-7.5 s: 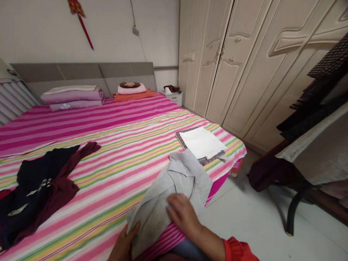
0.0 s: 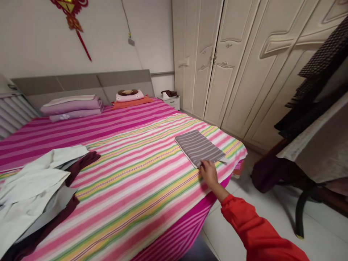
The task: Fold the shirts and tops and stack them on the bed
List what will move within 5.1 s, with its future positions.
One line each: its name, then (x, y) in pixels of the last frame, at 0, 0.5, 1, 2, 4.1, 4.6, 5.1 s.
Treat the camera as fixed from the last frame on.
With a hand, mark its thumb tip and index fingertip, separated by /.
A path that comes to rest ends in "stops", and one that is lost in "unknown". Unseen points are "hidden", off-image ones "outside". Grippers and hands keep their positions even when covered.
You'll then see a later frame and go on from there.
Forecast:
gray striped shirt: (198, 147) (196, 147) (153, 217) (134, 224) (27, 187) stops
white T-shirt with pink stars: hidden (198, 151) (198, 151) (198, 151) (199, 147) (189, 172) (187, 173)
right hand: (201, 166)/(199, 163) (185, 150)/(180, 148) (168, 222)/(166, 217) (163, 215)/(163, 209) (205, 150)/(207, 149) (173, 196)/(173, 200) (187, 189)/(187, 186)

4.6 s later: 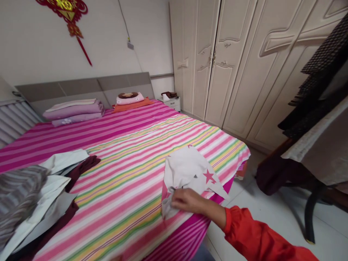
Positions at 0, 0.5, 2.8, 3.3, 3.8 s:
white T-shirt with pink stars: (189, 176) (188, 177) hidden outside outside
right hand: (172, 201)/(173, 205) (187, 193)/(188, 190) (177, 216)/(181, 222) (175, 220)/(181, 229) outside

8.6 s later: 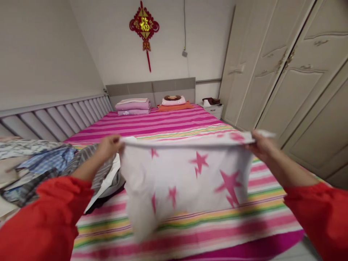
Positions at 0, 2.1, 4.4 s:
white T-shirt with pink stars: (182, 178) (180, 188) (180, 170)
right hand: (277, 139)/(253, 144) (248, 204)/(248, 198) (214, 140)/(214, 142)

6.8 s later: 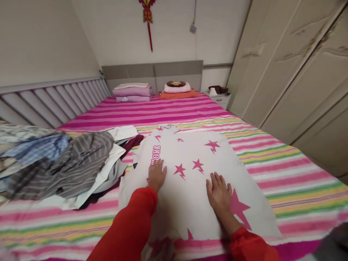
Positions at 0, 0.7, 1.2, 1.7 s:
left hand: (164, 166)/(163, 160) (135, 205)/(130, 194) (140, 235)/(132, 218) outside
right hand: (208, 181)/(210, 174) (207, 182)/(210, 174) (251, 205)/(251, 194) (263, 232)/(264, 238)

